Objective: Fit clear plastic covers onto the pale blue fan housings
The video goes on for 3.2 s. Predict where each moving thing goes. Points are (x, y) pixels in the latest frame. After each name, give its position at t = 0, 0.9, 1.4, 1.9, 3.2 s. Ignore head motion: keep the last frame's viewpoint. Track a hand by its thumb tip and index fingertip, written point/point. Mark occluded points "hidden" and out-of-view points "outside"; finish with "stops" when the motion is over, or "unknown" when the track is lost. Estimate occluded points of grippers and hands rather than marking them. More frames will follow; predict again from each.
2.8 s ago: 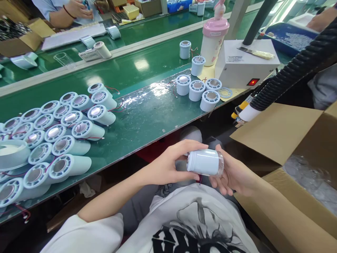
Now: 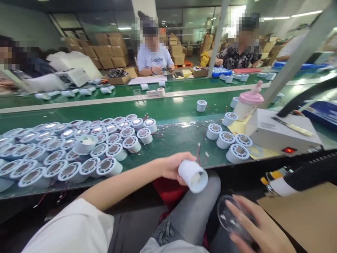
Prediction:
pale blue fan housing: (193, 176) (215, 208) (227, 207) (229, 210) (233, 219)
clear plastic cover: (232, 214) (231, 213) (232, 214) (235, 219) (237, 227)
left hand: (194, 156)/(193, 171) (219, 208)/(220, 212) (223, 232)/(231, 197) (222, 235)/(234, 195) (222, 246)/(237, 202)
right hand: (233, 223)/(223, 202) (229, 223)/(228, 224) (241, 205)/(243, 224) (237, 234)/(236, 212) (248, 225)/(241, 214)

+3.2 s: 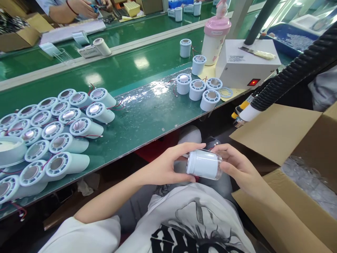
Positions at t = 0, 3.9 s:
pale blue fan housing: (203, 164) (186, 49)
pale blue fan housing: (103, 98) (183, 149)
clear plastic cover: (210, 166) (186, 53)
left hand: (199, 186)/(208, 147) (183, 138)/(189, 139)
right hand: (218, 162)/(212, 155) (212, 162)/(203, 143)

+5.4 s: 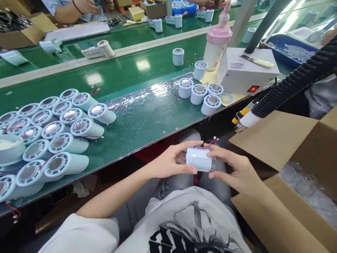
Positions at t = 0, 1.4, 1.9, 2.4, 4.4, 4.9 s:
pale blue fan housing: (199, 159) (204, 167) (205, 170) (204, 172) (160, 58) (160, 58)
clear plastic cover: (209, 162) (211, 169) (212, 172) (212, 174) (160, 62) (160, 62)
left hand: (199, 176)/(205, 144) (198, 187)/(209, 150) (197, 192)/(211, 154) (197, 194)/(212, 159) (120, 77)/(110, 79) (109, 120)/(99, 113)
right hand: (209, 172)/(206, 157) (217, 172)/(212, 158) (220, 160)/(212, 163) (211, 154)/(204, 181) unknown

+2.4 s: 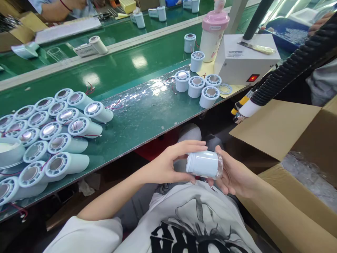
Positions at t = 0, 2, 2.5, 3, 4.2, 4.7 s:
pale blue fan housing: (203, 164) (152, 49) stops
pale blue fan housing: (98, 112) (98, 112) (94, 114) (184, 154) (196, 152) (220, 128)
clear plastic cover: (211, 166) (153, 54) stops
clear plastic cover: hidden hidden hidden (244, 155) (208, 156) (228, 131)
left hand: (196, 187)/(210, 151) (112, 73)/(102, 75) (105, 118)/(94, 111) (189, 136)/(193, 145) (199, 163)/(200, 140) (226, 133)/(225, 121)

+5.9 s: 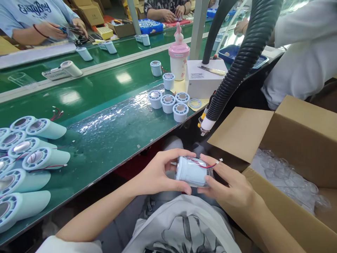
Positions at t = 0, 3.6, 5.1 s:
pale blue fan housing: (46, 159) (110, 177) (173, 173)
clear plastic cover: hidden (172, 190) (185, 174)
left hand: (193, 196)/(196, 158) (113, 168)/(117, 165) (174, 184)/(175, 157)
right hand: (199, 187)/(200, 182) (171, 192)/(164, 184) (185, 186)/(179, 169)

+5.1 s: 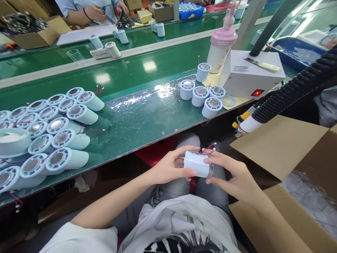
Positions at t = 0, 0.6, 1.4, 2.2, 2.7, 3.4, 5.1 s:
pale blue fan housing: (197, 164) (200, 172) (226, 136) (213, 172) (212, 176) (212, 174) (151, 55)
clear plastic cover: (209, 168) (207, 173) (229, 141) (222, 175) (221, 179) (220, 177) (152, 59)
left hand: (198, 174)/(200, 149) (197, 195)/(207, 156) (229, 138)/(228, 126) (205, 192)/(227, 159) (204, 198)/(224, 163) (209, 195)/(221, 161) (158, 55)/(152, 50)
right hand: (206, 179)/(203, 161) (212, 184)/(208, 162) (231, 147)/(233, 139) (227, 185)/(224, 163) (229, 167)/(220, 171) (223, 166)/(215, 180) unknown

